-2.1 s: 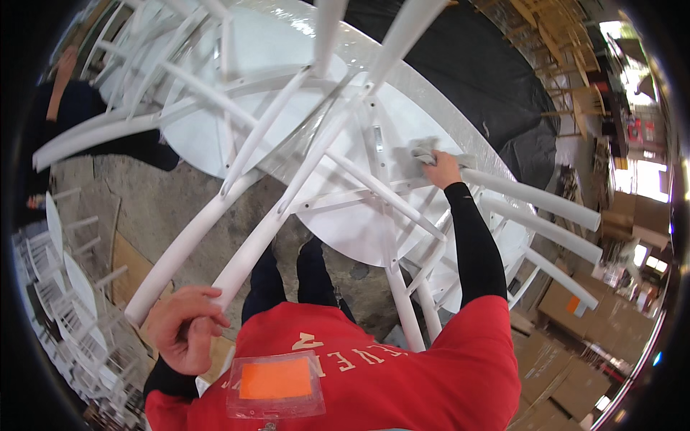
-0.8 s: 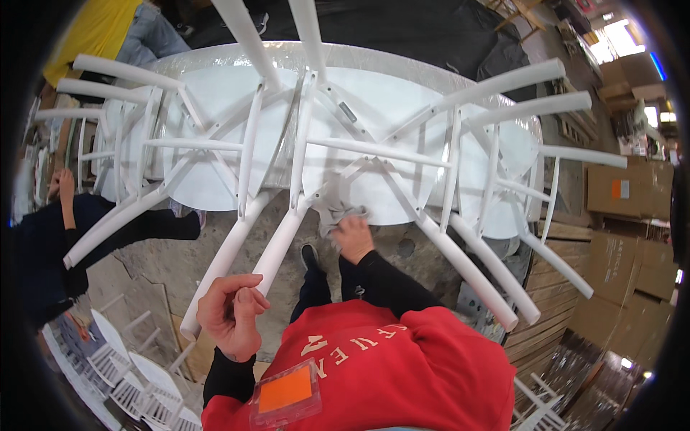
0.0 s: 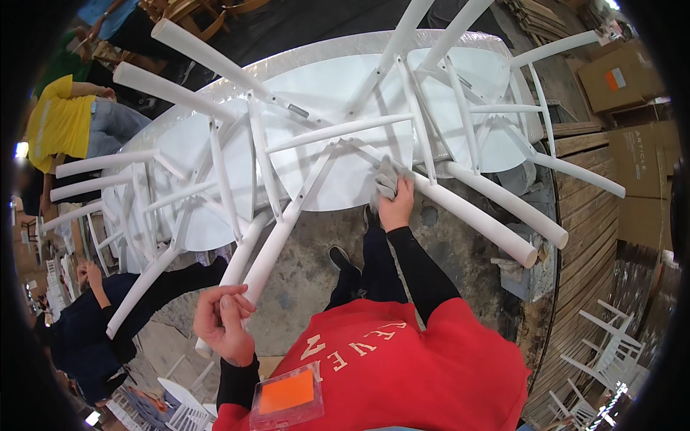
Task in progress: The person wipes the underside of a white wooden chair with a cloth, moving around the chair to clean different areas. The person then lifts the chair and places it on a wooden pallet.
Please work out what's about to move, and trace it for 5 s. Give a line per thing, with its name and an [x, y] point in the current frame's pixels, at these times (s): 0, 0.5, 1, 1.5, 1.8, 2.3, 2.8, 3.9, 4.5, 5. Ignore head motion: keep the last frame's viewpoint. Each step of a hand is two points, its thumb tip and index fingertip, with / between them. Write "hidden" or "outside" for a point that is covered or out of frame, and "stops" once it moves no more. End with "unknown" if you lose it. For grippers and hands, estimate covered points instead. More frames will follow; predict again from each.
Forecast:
grey cloth: [387, 179] [400, 95] [317, 153] [307, 159] stops
white wooden chair: [480, 108] [480, 108] [480, 108] [480, 108] [480, 108] [480, 108] [480, 108] [526, 122] [509, 89] [580, 98]
left hand: [222, 295]/[235, 290] [214, 313]/[224, 308] [216, 284]/[227, 281] [215, 263]/[220, 262] [220, 271]/[216, 265] [479, 255]/[467, 263] [500, 228]/[486, 203] [624, 127]/[616, 122] [470, 193]/[461, 197] [603, 96]/[596, 88]
right hand: [383, 190]/[392, 169] [405, 85]/[415, 74] [328, 183]/[310, 159] [355, 242]/[353, 226] [447, 315]/[449, 315] [498, 269]/[496, 261] [612, 378]/[613, 374] [545, 174]/[543, 132] [614, 102]/[613, 100] [646, 138]/[644, 136]

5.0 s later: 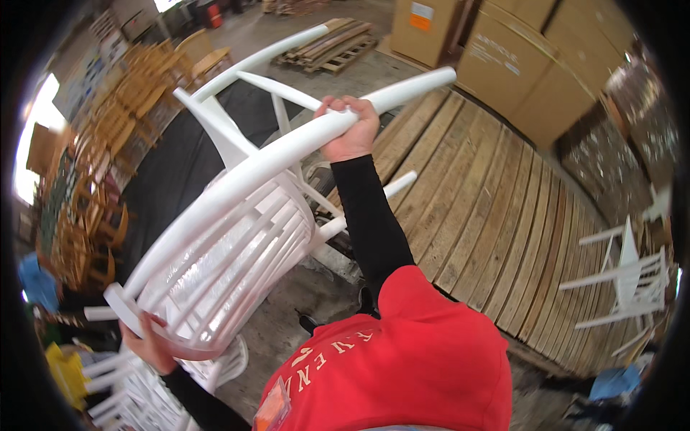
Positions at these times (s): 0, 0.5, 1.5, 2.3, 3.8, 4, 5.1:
white wooden chair: [253, 189] [486, 114] [535, 134] [522, 118] stops
white wooden chair: [172, 383] [172, 383] [172, 383] [172, 383] [210, 313] [219, 310] [284, 220]
left hand: [141, 309]/[139, 307] [540, 39]/[527, 24] [597, 121]/[592, 104] [352, 347]/[356, 360] [193, 399]/[205, 392] [204, 405]/[210, 393] [269, 308]/[273, 300]
right hand: [352, 100]/[348, 104] [537, 194]/[531, 179] [528, 205]/[518, 199] [428, 159]/[429, 165] [217, 291]/[232, 295] [223, 280]/[236, 288] [334, 189]/[331, 196]

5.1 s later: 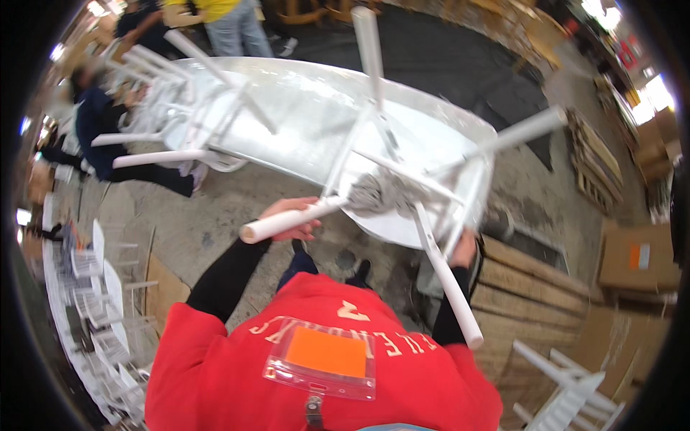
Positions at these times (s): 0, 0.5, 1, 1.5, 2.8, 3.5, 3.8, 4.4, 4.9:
grey cloth: [377, 194] [360, 198] [339, 267] [236, 172] [205, 123] [191, 133] [139, 143] [95, 132] [123, 138]
white wooden chair: [404, 178] [265, 125] stops
white wooden chair: [205, 119] [205, 119] [205, 119] [205, 119] [205, 118] [206, 120] [195, 115] [188, 113] [188, 113]
left hand: [302, 208]/[314, 205] [269, 219]/[285, 223] [155, 231]/[165, 229] [119, 164]/[127, 162] [119, 136]/[120, 136] [128, 144]/[130, 145] [131, 150]/[133, 146] [123, 151]/[141, 148] [141, 151]/[155, 148]
right hand: [457, 228]/[448, 226] [373, 192]/[401, 179] [359, 239]/[367, 235] [259, 165]/[258, 163] [226, 103]/[245, 105] [222, 127]/[234, 125] [174, 137]/[178, 135] [120, 118]/[128, 118] [121, 163]/[138, 152]

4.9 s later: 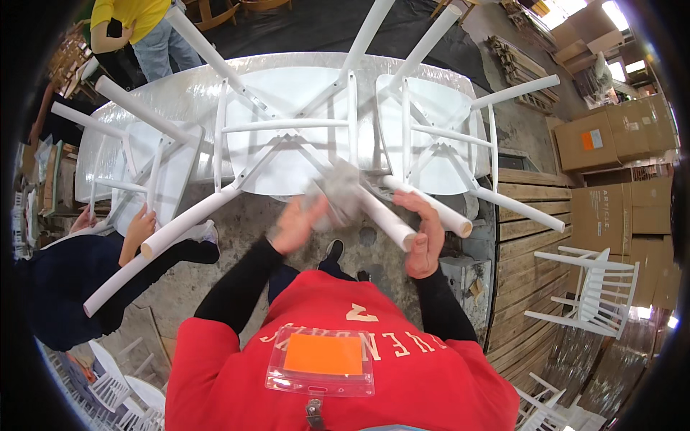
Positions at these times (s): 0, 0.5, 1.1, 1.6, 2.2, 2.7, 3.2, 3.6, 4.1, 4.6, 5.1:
grey cloth: [336, 194] [354, 189] [358, 192] [357, 189] [361, 188] [296, 228] [180, 237] [192, 212] [204, 222] [214, 21] [190, 47]
white wooden chair: [289, 129] [288, 130] [298, 131] [293, 127] [288, 133] [271, 142] [223, 143] [224, 135] [193, 137] [202, 108] [228, 99]
left hand: [329, 206]/[336, 193] [368, 218]/[373, 181] [362, 213]/[371, 191] [369, 212]/[375, 189] [364, 207]/[377, 185] [278, 206]/[307, 206] [140, 244]/[117, 210] [138, 235]/[123, 187] [141, 238]/[129, 196] [152, 224]/[140, 194] [156, 227]/[144, 213]
right hand: [420, 235]/[410, 204] [402, 231]/[385, 213] [408, 228]/[383, 215] [403, 224]/[387, 217] [415, 219]/[399, 203] [287, 246]/[278, 221] [178, 239]/[166, 232] [187, 205]/[182, 201] [176, 225]/[175, 224] outside [180, 48]/[190, 27]

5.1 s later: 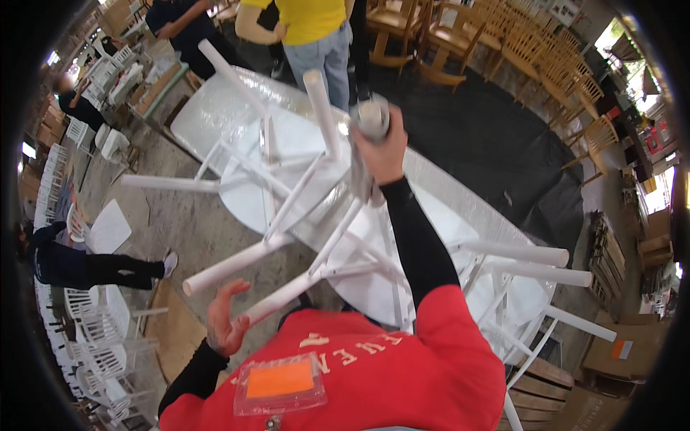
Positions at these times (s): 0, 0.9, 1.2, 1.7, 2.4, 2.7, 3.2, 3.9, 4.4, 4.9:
grey cloth: [369, 135] [377, 177] [412, 197] [544, 251] [522, 253] [472, 251] [465, 239] [465, 253] [357, 209] [361, 196]
white wooden chair: [377, 259] [369, 236] [395, 254] [418, 257] [415, 254] [418, 250] [418, 250] [400, 247] [365, 252] [347, 250]
left hand: [247, 315]/[238, 278] [255, 312]/[252, 288] [252, 304]/[254, 290] [248, 298]/[249, 289] [244, 300]/[244, 291] [246, 299]/[247, 292] [246, 302]/[245, 292] [263, 306]/[257, 292] [273, 314]/[267, 297] [278, 318]/[273, 299]
right hand: [358, 127]/[380, 108] [377, 167]/[392, 156] [441, 209]/[447, 204] [548, 237]/[569, 255] [543, 236]/[563, 245] [484, 237]/[499, 237] [489, 240]/[504, 240] [480, 253]/[491, 252] [331, 240]/[336, 231] [341, 231]/[343, 223]

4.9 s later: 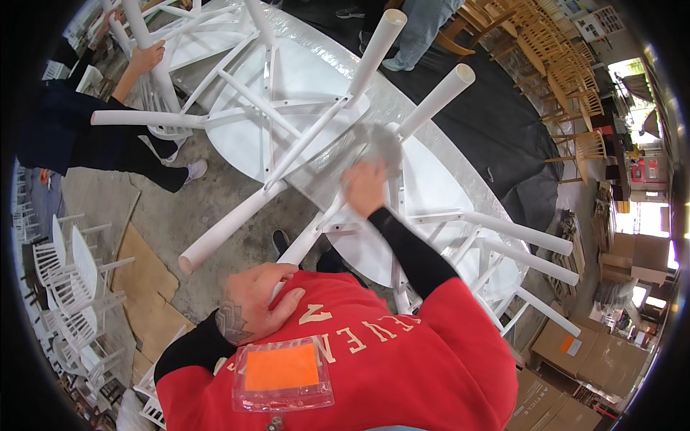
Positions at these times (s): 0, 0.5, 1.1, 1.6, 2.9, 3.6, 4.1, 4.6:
grey cloth: [369, 151] [409, 207] [369, 194] [397, 222] [413, 296] [424, 217] [396, 202] [403, 202]
white wooden chair: [397, 221] [383, 214] [412, 218] [412, 218] [419, 228] [411, 220] [405, 209] [404, 206]
left hand: [298, 293]/[292, 271] [296, 296]/[291, 276] [280, 285]/[276, 268] [276, 279]/[272, 265] [274, 287]/[276, 275] stops
right hand: [342, 186]/[345, 177] [402, 244]/[396, 225] [361, 205]/[376, 176] [389, 234]/[396, 207] [411, 297]/[415, 292] [421, 217]/[433, 204] [399, 221]/[392, 211] [399, 219]/[395, 206]

